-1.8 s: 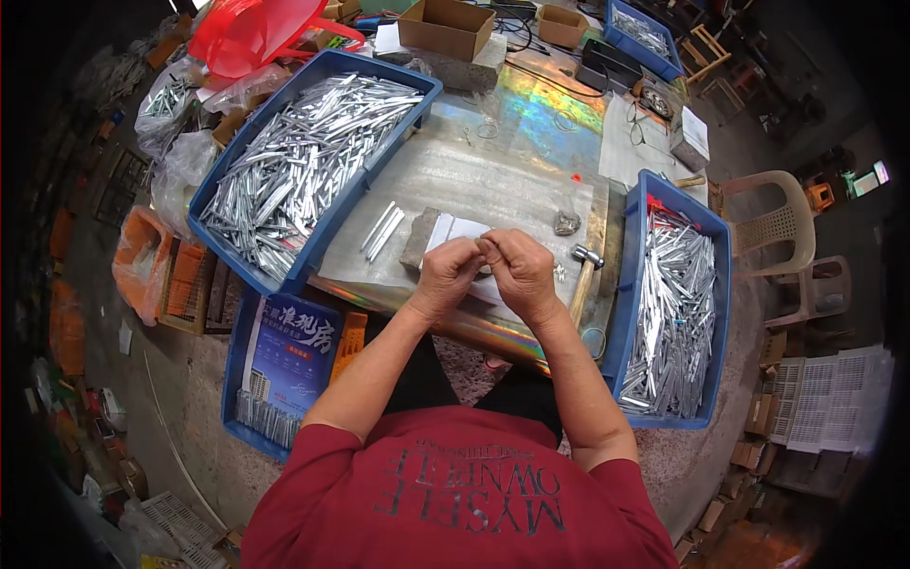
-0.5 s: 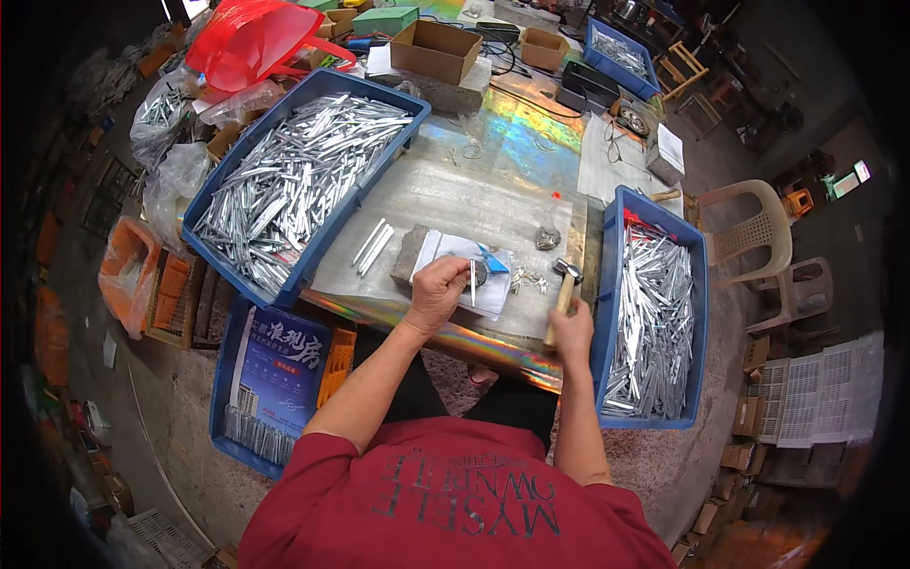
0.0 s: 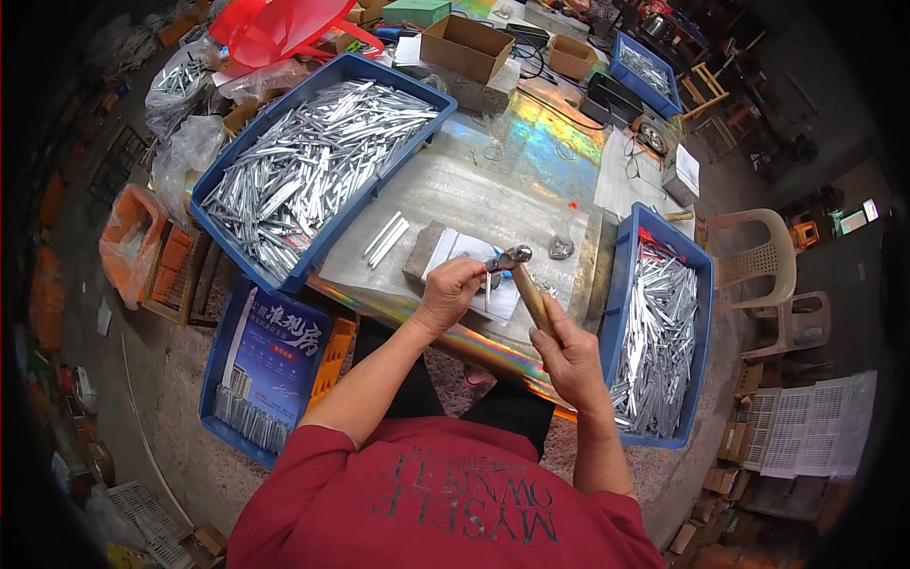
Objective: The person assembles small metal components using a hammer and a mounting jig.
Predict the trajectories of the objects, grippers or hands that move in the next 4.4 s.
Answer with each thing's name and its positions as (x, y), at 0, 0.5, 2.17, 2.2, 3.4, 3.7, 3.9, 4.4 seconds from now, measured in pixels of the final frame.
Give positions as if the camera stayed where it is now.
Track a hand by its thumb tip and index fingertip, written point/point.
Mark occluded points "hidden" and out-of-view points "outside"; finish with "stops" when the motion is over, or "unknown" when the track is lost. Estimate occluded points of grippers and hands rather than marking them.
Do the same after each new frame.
wooden-handled ball-peen hammer: (528, 290) (557, 274) (575, 309) stops
slim silver metal tweezers: (488, 292) (492, 289) (501, 322) (500, 321) (402, 257) (383, 244) stops
left hand: (485, 276)/(483, 269) (485, 277)/(485, 271) (493, 322)/(492, 316) (494, 326)/(494, 320) (376, 248)/(371, 247) (378, 250)/(370, 249) (377, 250)/(371, 246) (286, 239)/(291, 238)
right hand: (539, 334)/(548, 296) (566, 324)/(576, 280) (508, 332)/(516, 315) (502, 332)/(509, 316) (524, 331)/(509, 330) stops

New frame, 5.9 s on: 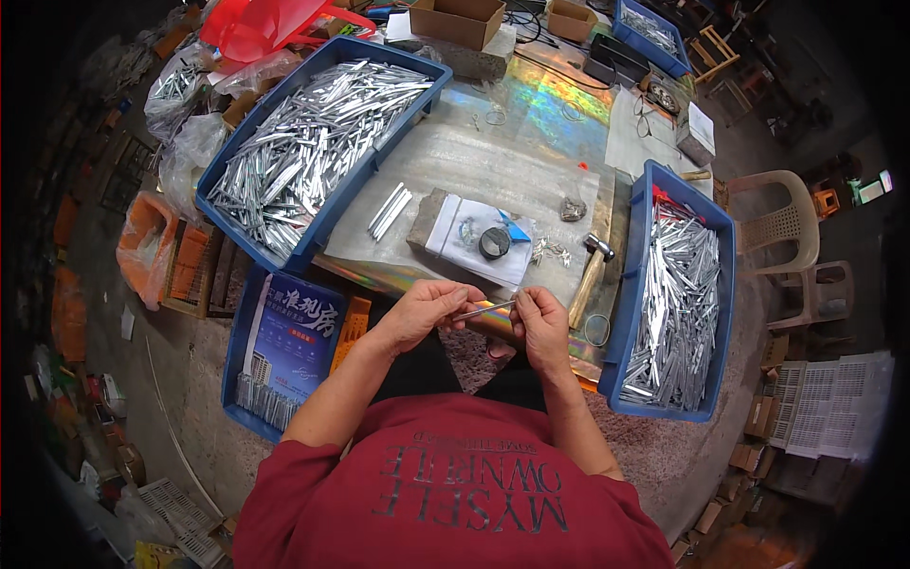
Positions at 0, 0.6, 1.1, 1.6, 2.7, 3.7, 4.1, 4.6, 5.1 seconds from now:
slim silver metal tweezers: (486, 309) (502, 319) (491, 310) (485, 304) (488, 287) (473, 277) (473, 283) (465, 277) (462, 267)
left hand: (464, 288)/(480, 294) (495, 327)/(501, 330) (487, 328)/(492, 331) (487, 323)/(491, 328) (486, 278)/(488, 288) (485, 285)/(490, 287) (485, 293)/(489, 292) (474, 280)/(479, 283) (475, 271)/(480, 278)
right hand: (523, 291)/(515, 298) (518, 299)/(513, 307) (557, 251)/(559, 252) (555, 257)/(558, 257) (511, 304)/(520, 293) (507, 306)/(520, 295) (504, 310)/(516, 298) (506, 301)/(500, 304) (505, 295)/(494, 297)

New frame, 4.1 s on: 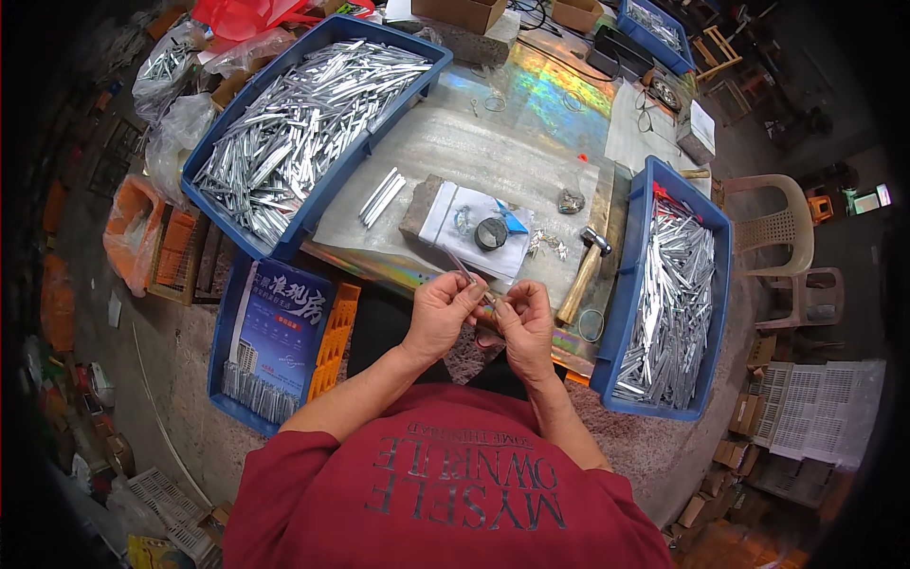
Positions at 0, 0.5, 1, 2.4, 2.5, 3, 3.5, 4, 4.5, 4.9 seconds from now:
wooden-handled ball-peen hammer: (584, 270) (584, 270) (584, 270) (584, 270) (584, 270) (584, 270) (584, 270) (589, 268) (529, 250) (531, 250)
slim silver metal tweezers: (468, 275) (460, 268) (457, 257) (502, 223) (501, 224) (497, 230) (498, 244) (499, 246) (500, 250) (504, 253)
left hand: (480, 285)/(484, 284) (469, 271)/(474, 275) (471, 262)/(475, 269) (491, 229)/(489, 223) stops
right hand: (499, 303)/(511, 291) (501, 294)/(495, 297) (500, 288)/(489, 289) (520, 230)/(521, 215) (495, 216)/(498, 197) (503, 237)/(505, 225) (505, 281)/(513, 255) (589, 285)/(600, 274) (551, 291)/(562, 252) (555, 291)/(556, 253)

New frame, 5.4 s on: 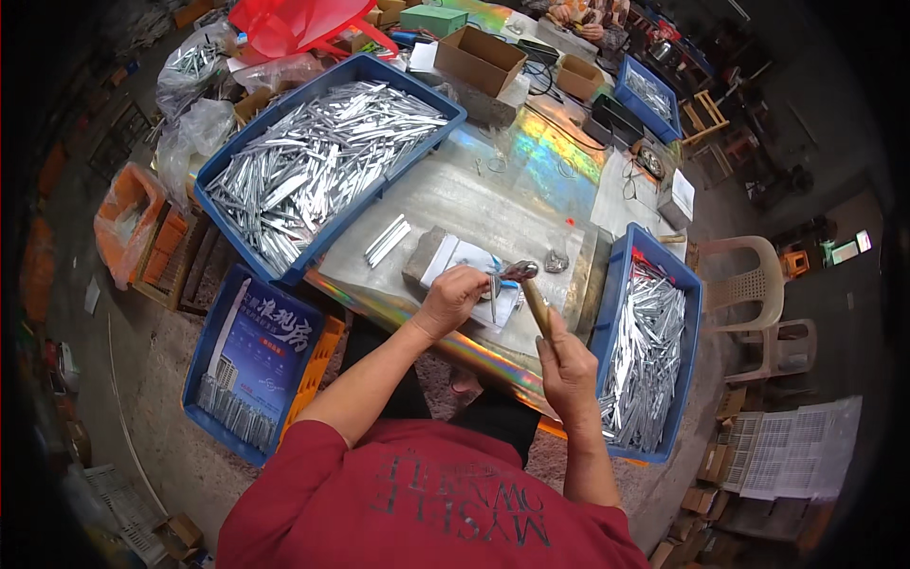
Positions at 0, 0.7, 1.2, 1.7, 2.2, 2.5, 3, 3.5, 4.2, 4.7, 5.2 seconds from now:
wooden-handled ball-peen hammer: (535, 300) (568, 322) stops
slim silver metal tweezers: (493, 302) (485, 284) (494, 320) (496, 329) (392, 246) stops
left hand: (486, 284)/(485, 280) (481, 273)/(480, 270) (486, 318)/(486, 316) (488, 333)/(484, 327) (385, 257)/(381, 254) (370, 246)/(363, 248) (292, 223)/(294, 224) (299, 215)/(302, 213) (446, 303)/(450, 298) (461, 327)/(464, 331) (459, 332)/(460, 333)
right hand: (542, 341)/(552, 307) (564, 333)/(565, 324) (497, 332)/(510, 310) (514, 324)/(507, 324) (528, 325)/(517, 318) (519, 328)/(506, 327) (522, 333)/(510, 333) (518, 336)/(505, 336) (466, 346)/(455, 348) (517, 329)/(512, 327) (531, 307)/(529, 305)

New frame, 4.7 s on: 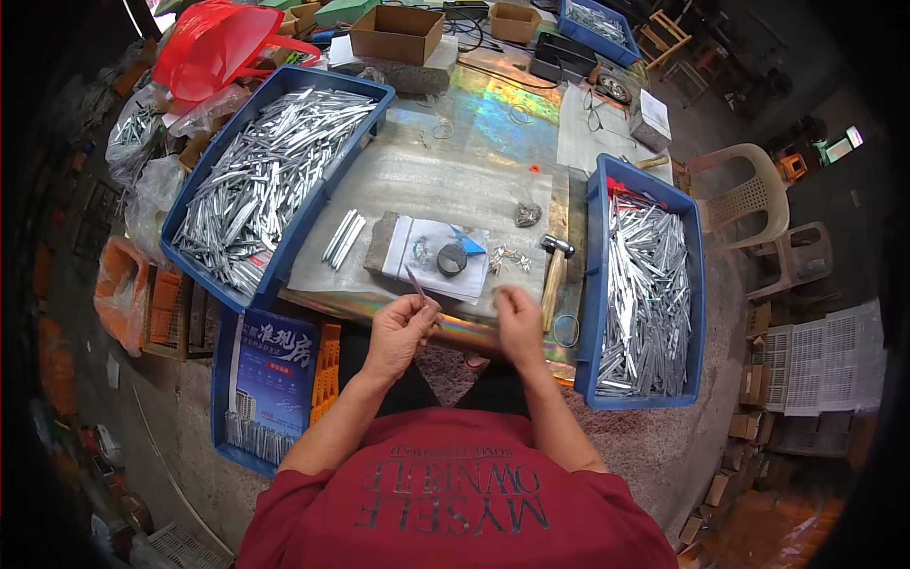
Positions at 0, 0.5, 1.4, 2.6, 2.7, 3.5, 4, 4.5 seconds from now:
slim silver metal tweezers: (418, 289) (417, 291) (443, 300) (420, 298) (421, 298) (410, 266) (426, 239) (458, 248)
left hand: (435, 306)/(440, 309) (433, 312)/(437, 312) (454, 320)/(459, 320) (437, 308)/(441, 305) (438, 308)/(441, 306) (430, 272)/(433, 273) (441, 249)/(441, 248) (454, 257)/(454, 250)
right hand: (500, 293)/(496, 291) (515, 266)/(513, 264) (470, 312)/(467, 320) (461, 316)/(456, 328) (461, 316)/(456, 328) (467, 311)/(455, 310) (485, 321)/(474, 321) (482, 249)/(480, 242)

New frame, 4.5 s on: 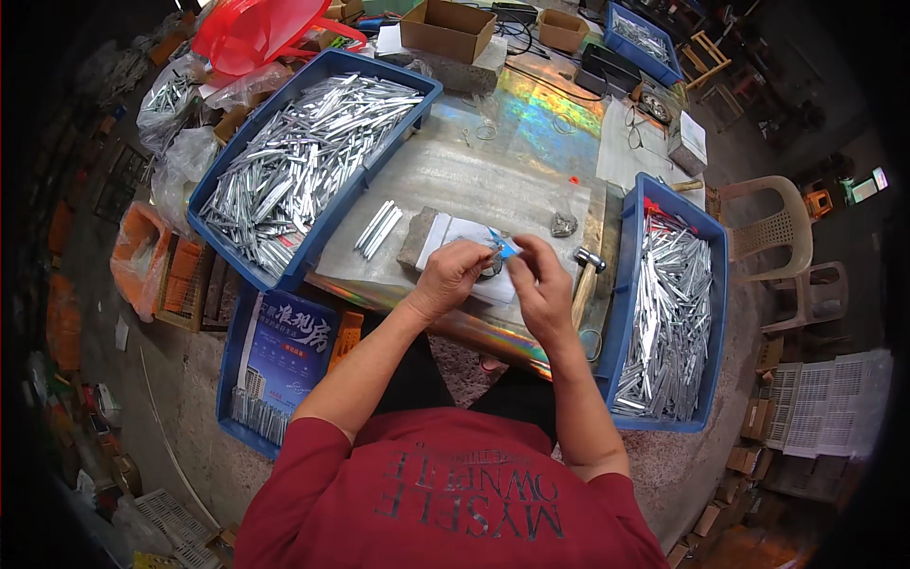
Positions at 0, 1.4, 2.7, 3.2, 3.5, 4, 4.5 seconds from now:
wooden-handled ball-peen hammer: (584, 286) (571, 260) (579, 262) (592, 288) (585, 291) stops
slim silver metal tweezers: (493, 252) (494, 276) (498, 274) (495, 266) (486, 274) (494, 325) (453, 287)
left hand: (489, 261)/(490, 254) (488, 262)/(486, 256) (490, 264)/(489, 260) (488, 256)/(488, 252) (482, 272)/(483, 266) (489, 326)/(488, 318) (441, 301)/(438, 296)
right hand: (519, 256)/(517, 249) (562, 301)/(564, 282) (572, 311)/(589, 272) (585, 301)/(586, 292) (559, 308)/(576, 287) (502, 323)/(508, 316) (501, 295)/(510, 280)

